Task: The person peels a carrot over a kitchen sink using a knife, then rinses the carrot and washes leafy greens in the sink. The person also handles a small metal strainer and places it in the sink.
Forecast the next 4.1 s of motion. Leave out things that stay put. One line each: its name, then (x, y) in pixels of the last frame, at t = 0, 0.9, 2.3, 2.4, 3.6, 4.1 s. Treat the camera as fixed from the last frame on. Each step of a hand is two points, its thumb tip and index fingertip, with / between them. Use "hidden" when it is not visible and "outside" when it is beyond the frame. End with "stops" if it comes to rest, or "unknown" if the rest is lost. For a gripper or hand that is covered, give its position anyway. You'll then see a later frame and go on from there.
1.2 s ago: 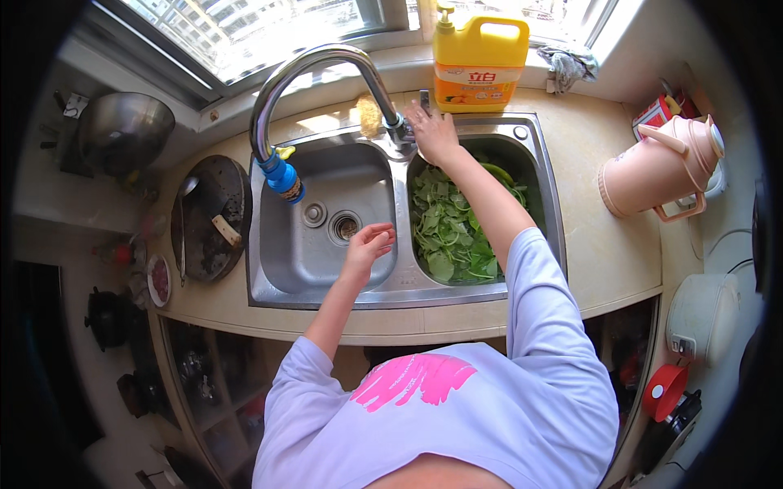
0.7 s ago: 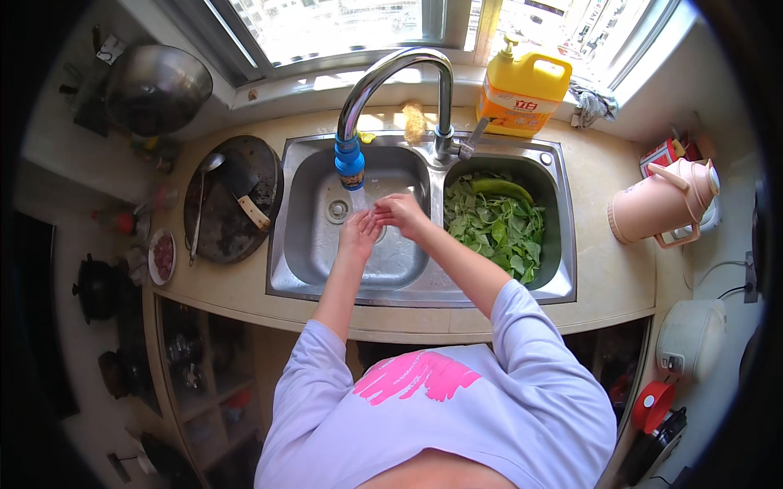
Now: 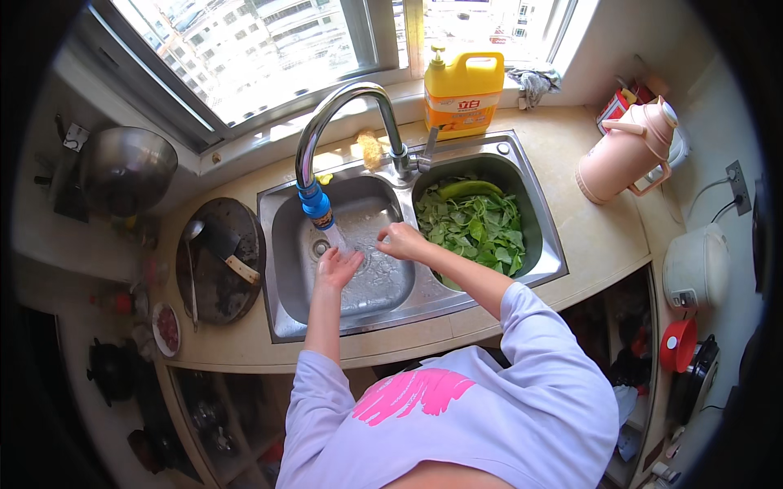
left hand: (333, 245)/(345, 244) (363, 311)/(359, 285) (304, 316)/(302, 298) (303, 316)/(303, 298) (308, 356)/(308, 340) (323, 340)/(320, 324)
right hand: (378, 247)/(382, 242) (464, 253)/(459, 240) (422, 305)/(423, 295) (423, 304)/(424, 294) (376, 302)/(374, 291) (408, 296)/(405, 283)

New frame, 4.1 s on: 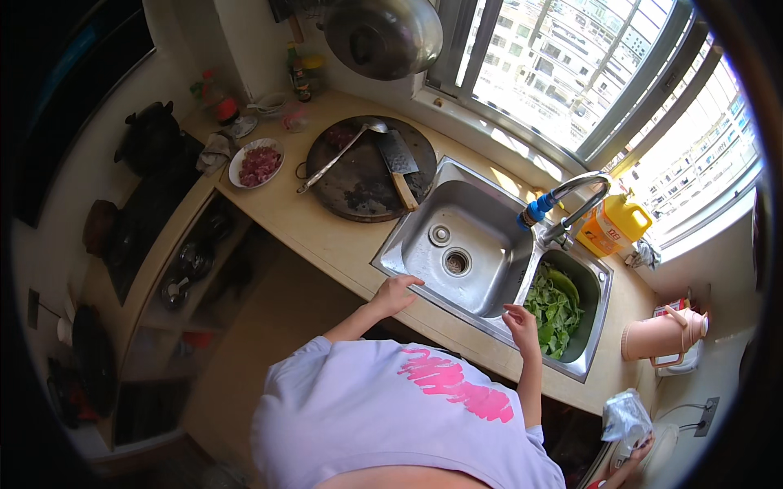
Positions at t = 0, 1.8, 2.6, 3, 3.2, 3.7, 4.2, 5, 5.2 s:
clear plastic bag: (625, 418) (625, 418) (625, 418) (625, 418) (625, 418) (628, 395) (626, 392) (639, 388) (639, 384)
left hand: (415, 297)/(422, 283) (479, 306)/(476, 293) (439, 271)/(444, 263) (432, 287)/(435, 276) (437, 297)/(439, 287) (471, 319)/(470, 309) (486, 339)/(486, 327) (502, 351)/(501, 339) (505, 353)/(506, 341)
right hand: (505, 315)/(507, 306) (483, 304)/(482, 293) (496, 319)/(501, 306) (532, 341)/(532, 336) (579, 364)/(579, 360) (624, 403)/(624, 400) (613, 388)/(620, 393) (648, 393)/(645, 391) (649, 391)/(645, 393)

